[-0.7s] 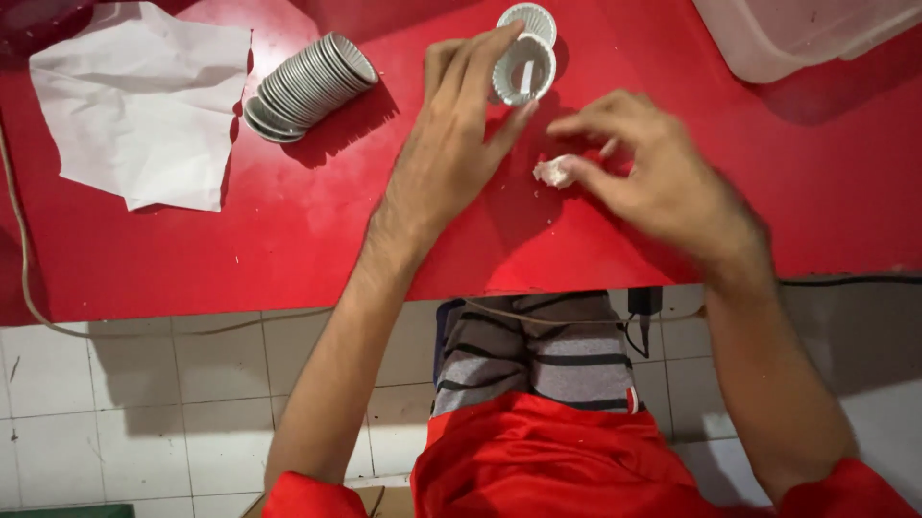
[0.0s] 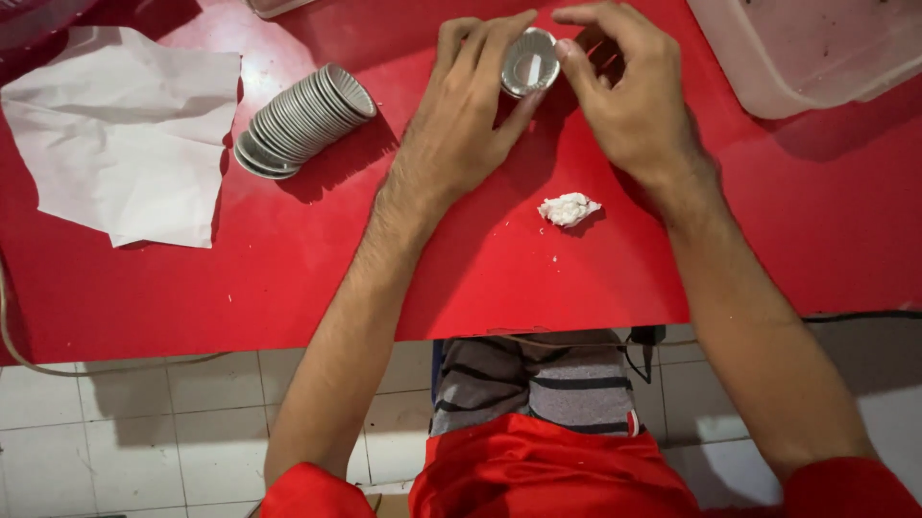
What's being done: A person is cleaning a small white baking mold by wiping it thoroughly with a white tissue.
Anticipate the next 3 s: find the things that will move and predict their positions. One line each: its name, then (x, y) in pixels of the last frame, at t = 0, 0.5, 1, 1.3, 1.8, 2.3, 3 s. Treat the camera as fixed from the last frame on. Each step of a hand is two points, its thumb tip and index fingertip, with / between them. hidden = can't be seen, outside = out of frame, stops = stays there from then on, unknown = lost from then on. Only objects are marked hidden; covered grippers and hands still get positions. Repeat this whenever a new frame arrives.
left hand: (541, 88)/(530, 14) (539, 98)/(509, 25) (531, 108)/(510, 37) (533, 106)/(513, 34) (533, 101)/(517, 20) (534, 103)/(517, 22) (535, 97)/(512, 13)
right hand: (555, 41)/(548, 19) (546, 62)/(537, 34) (532, 109)/(530, 34) (543, 106)/(533, 21) (533, 103)/(529, 19) (530, 107)/(530, 19) (530, 105)/(537, 14)

